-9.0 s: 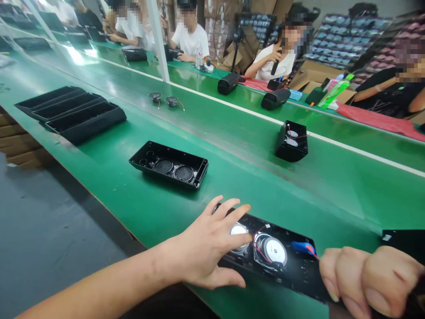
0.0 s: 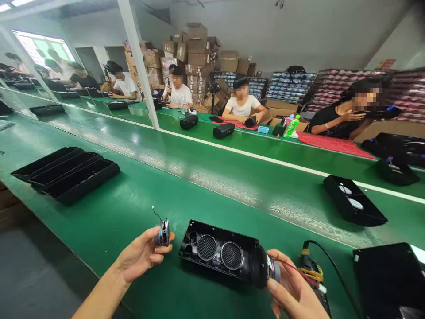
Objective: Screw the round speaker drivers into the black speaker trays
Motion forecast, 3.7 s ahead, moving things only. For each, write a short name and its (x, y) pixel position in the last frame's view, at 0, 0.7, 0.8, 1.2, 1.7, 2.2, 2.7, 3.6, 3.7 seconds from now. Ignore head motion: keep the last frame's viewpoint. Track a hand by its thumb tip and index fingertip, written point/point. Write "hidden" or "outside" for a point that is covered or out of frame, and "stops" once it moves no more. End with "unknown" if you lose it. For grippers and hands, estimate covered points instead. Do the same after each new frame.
round speaker driver: (163, 233) (201, 237) (199, 236) (213, 256) (210, 253) (209, 255) stops
round speaker driver: (271, 269) (241, 254) (247, 257) (260, 267) (242, 263) (241, 266) (237, 258) (232, 260) (232, 259)
left hand: (162, 226)/(167, 227) (194, 240)/(209, 227) (191, 238)/(205, 226) (206, 259)/(215, 248) (206, 257)/(211, 241) (203, 258)/(210, 242) (205, 261)/(210, 248) (202, 256)/(211, 246) (202, 256)/(212, 245)
right hand: (269, 272)/(266, 254) (244, 254)/(241, 239) (253, 259)/(248, 240) (260, 274)/(257, 251) (246, 258)/(239, 244) (245, 257)/(237, 246) (239, 256)/(232, 240) (231, 252)/(231, 246) (230, 251)/(231, 246)

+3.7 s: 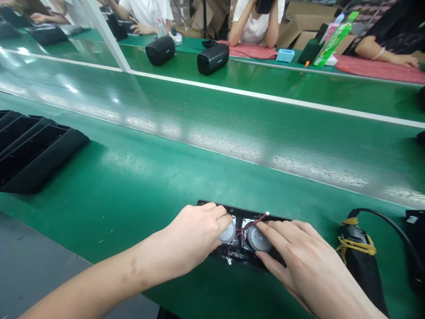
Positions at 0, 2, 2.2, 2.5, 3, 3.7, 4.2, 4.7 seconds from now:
black electric screwdriver with yellow bands: (360, 266) (347, 256) (397, 292) outside hidden hidden hidden hidden
black speaker tray: (240, 236) (240, 236) (243, 236) (254, 241) (346, 302) (361, 306) (373, 313) outside
round speaker driver: (226, 230) (218, 219) stops
round speaker driver: (257, 237) outside stops
left hand: (220, 238)/(230, 225) (243, 280)/(265, 244) (232, 251)/(260, 232) (237, 248)/(269, 237) (306, 292)/(363, 302) (321, 301)/(376, 307) outside/(382, 311) outside/(380, 309)
right hand: (264, 243)/(258, 227) (347, 258)/(354, 251) (423, 304)/(379, 266) unknown

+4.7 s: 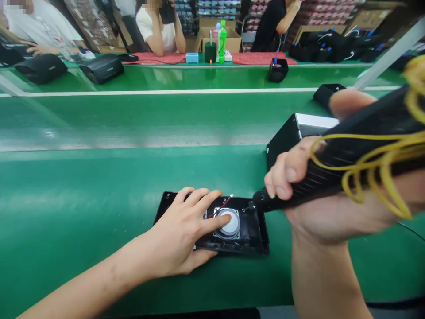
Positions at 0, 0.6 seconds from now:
black electric screwdriver with yellow bands: (352, 151) (315, 139)

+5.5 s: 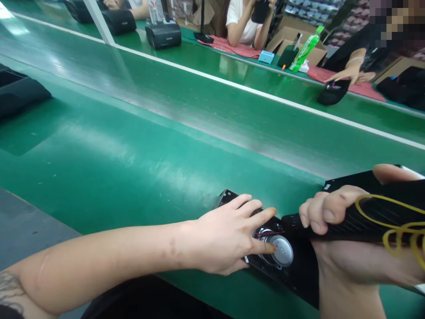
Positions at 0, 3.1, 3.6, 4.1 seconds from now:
black electric screwdriver with yellow bands: (375, 215) hidden (389, 236) (373, 231)
black speaker tray: (267, 245) (279, 249) (271, 245) (268, 245)
left hand: (251, 261)/(279, 249) (279, 270)/(277, 220) (249, 283)/(270, 239) (248, 263)/(268, 237)

